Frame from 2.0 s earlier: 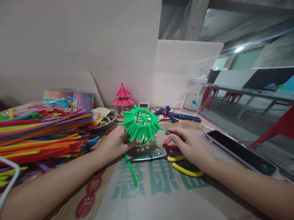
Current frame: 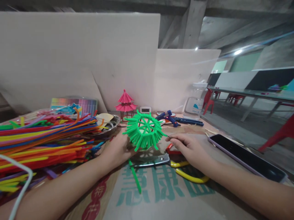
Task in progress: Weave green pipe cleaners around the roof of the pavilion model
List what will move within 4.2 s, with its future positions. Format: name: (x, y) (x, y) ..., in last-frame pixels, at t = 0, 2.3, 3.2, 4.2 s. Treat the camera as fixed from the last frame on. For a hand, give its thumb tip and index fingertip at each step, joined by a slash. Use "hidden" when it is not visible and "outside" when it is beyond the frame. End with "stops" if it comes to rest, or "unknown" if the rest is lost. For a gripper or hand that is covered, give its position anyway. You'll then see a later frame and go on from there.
left hand: (141, 145)/(141, 144) (135, 138)/(135, 138) (140, 142)/(136, 137) (141, 143)/(138, 139)

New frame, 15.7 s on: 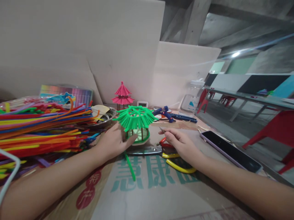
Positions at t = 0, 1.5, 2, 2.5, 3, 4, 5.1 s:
left hand: (137, 135)/(132, 133) (136, 138)/(133, 131) (136, 138)/(132, 133) (136, 138)/(135, 127) (134, 135)/(133, 126) (134, 137)/(129, 134) (134, 137)/(130, 134)

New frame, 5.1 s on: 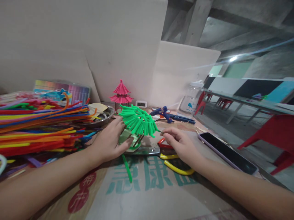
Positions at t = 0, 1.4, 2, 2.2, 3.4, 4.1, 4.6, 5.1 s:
left hand: (132, 137)/(128, 133) (132, 137)/(131, 128) (132, 137)/(131, 128) (132, 137)/(130, 129) (134, 133)/(132, 128) (131, 133)/(132, 132) stops
right hand: (163, 134)/(162, 137) (163, 133)/(162, 136) (163, 134)/(161, 136) (162, 133)/(161, 136) (161, 135)/(160, 139) (162, 137)/(157, 140) (162, 137)/(157, 142) (163, 133)/(159, 138)

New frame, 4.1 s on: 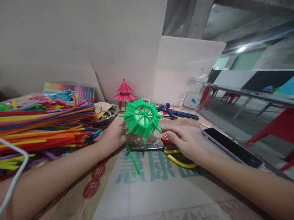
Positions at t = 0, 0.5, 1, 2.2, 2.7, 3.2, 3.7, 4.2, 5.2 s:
left hand: (135, 130)/(136, 128) (133, 130)/(137, 127) (137, 130)/(135, 127) (131, 127)/(134, 122) (129, 127)/(135, 117) (128, 128)/(134, 114) (128, 128)/(134, 116) (129, 128)/(134, 118) (128, 128)/(133, 119)

